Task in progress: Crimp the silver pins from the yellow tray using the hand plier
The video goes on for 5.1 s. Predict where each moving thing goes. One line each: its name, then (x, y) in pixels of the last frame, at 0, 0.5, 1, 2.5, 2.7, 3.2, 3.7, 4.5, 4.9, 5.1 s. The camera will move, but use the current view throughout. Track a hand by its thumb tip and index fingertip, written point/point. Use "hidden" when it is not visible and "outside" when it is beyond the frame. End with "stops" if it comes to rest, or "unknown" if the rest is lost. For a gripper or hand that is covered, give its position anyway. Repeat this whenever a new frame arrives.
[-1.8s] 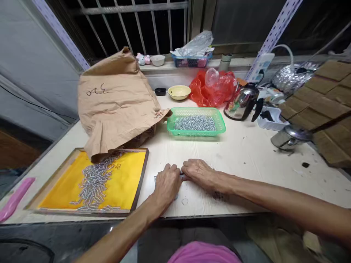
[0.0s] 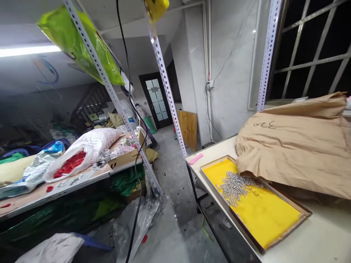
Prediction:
small silver pin: hidden hidden hidden hidden hidden (266, 185) outside outside outside outside

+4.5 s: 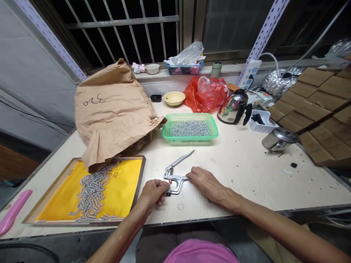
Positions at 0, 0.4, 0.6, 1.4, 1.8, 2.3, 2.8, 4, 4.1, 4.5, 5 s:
silver hand crimping plier: (177, 178) (175, 180) (173, 182) (172, 188) (173, 190) (178, 189) (182, 183) (169, 192) stops
small silver pin: (169, 187) (168, 191) (165, 193) (166, 202) (167, 205) hidden hidden hidden hidden hidden hidden
left hand: (172, 184)/(168, 189) (173, 188)/(166, 195) (170, 190)/(163, 198) (173, 199)/(164, 209) (173, 202)/(166, 212) (176, 195)/(175, 180) (179, 188)/(179, 180) (110, 186)/(115, 186) (108, 186)/(113, 186) (104, 188)/(111, 188) (104, 191)/(107, 193)
right hand: (192, 178)/(192, 182) (191, 180)/(189, 182) (188, 182)/(186, 184) (185, 191)/(180, 177) (183, 194)/(174, 165) (182, 194)/(183, 179) (184, 185)/(185, 182) (182, 199)/(175, 189) (185, 196)/(175, 188) stops

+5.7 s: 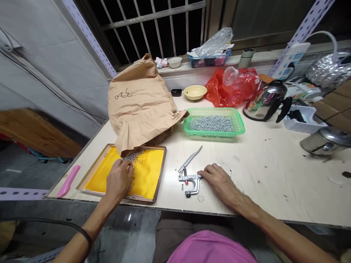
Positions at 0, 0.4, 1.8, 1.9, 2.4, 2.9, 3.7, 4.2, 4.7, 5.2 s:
silver hand crimping plier: (191, 178) (194, 177) (198, 186) (198, 187) (199, 187) (199, 185) (202, 186) stops
small silver pin: hidden (188, 184) (194, 198) (194, 198) (195, 198) (199, 197) stops
left hand: (133, 166)/(133, 167) (189, 182)/(187, 189) (197, 197)/(192, 205) (197, 197)/(192, 205) (198, 198)/(194, 204) (202, 196)/(197, 204) (201, 195)/(199, 203) (208, 213)/(211, 210) (201, 194)/(197, 199) (203, 196)/(196, 206)
right hand: (207, 176)/(199, 175) (209, 177)/(202, 175) (204, 160)/(205, 162) (205, 160)/(206, 163) (209, 163)/(209, 163) (201, 160)/(204, 158) (211, 160)/(209, 161) (209, 158)/(209, 159) stops

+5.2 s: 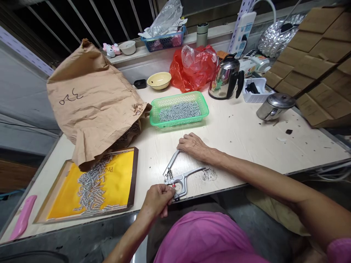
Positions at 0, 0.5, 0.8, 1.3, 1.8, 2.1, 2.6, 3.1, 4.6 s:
silver hand crimping plier: (178, 178) (179, 178) (179, 178) (180, 177) (184, 170) (185, 164) (173, 172) (169, 173) (168, 166)
left hand: (177, 189)/(171, 200) (179, 188)/(174, 197) (180, 187)/(175, 196) (176, 186)/(173, 185) (187, 171)/(185, 159) (185, 164)/(184, 164) (169, 165)/(167, 153) (141, 181)/(145, 175) (157, 201)/(161, 197)
right hand: (179, 149)/(181, 150) (185, 151)/(186, 154) (187, 170)/(187, 157) (193, 178)/(190, 161) (187, 172)/(187, 160) (184, 164)/(189, 161) (188, 161)/(186, 155) (190, 154)/(185, 153) (165, 181)/(162, 184)

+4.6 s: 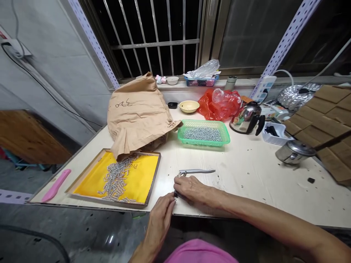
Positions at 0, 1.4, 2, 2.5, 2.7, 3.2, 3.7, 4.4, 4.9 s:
silver hand crimping plier: (189, 175) (188, 185) (188, 185) (188, 185) (189, 184) (190, 180) (191, 180) (191, 184) (194, 189)
small silver pin: hidden hidden hidden hidden hidden (179, 184) (185, 188) (187, 196) (190, 202)
right hand: (183, 189)/(179, 191) (200, 151)/(191, 157) (201, 186)/(198, 184) (205, 182)/(201, 181) (204, 185)/(198, 184) (203, 184)/(202, 188) (203, 183)/(203, 185) (204, 184)/(203, 187) (206, 190)/(205, 192)

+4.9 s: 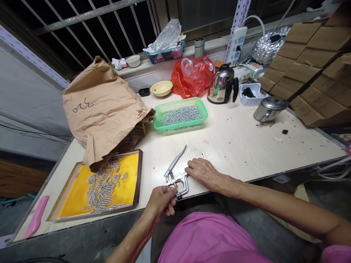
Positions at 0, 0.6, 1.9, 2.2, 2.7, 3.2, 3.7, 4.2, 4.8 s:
silver hand crimping plier: (178, 178) (179, 176) (183, 177) (180, 175) (176, 169) (175, 170) (163, 182) (156, 182) (162, 174)
left hand: (181, 188)/(176, 196) (184, 186)/(178, 196) (180, 184)/(177, 182) (180, 180)/(178, 163) (179, 168)/(176, 167) (178, 175)/(178, 164) (190, 183)/(191, 174) (129, 182)/(134, 180) (139, 176)/(138, 178)
right hand: (191, 174)/(190, 176) (176, 158)/(179, 156) (190, 176)/(182, 164) (184, 180)/(175, 161) (178, 168)/(181, 165) (178, 163)/(179, 160) (163, 176)/(164, 175) (149, 154)/(150, 155) (179, 178)/(181, 177)

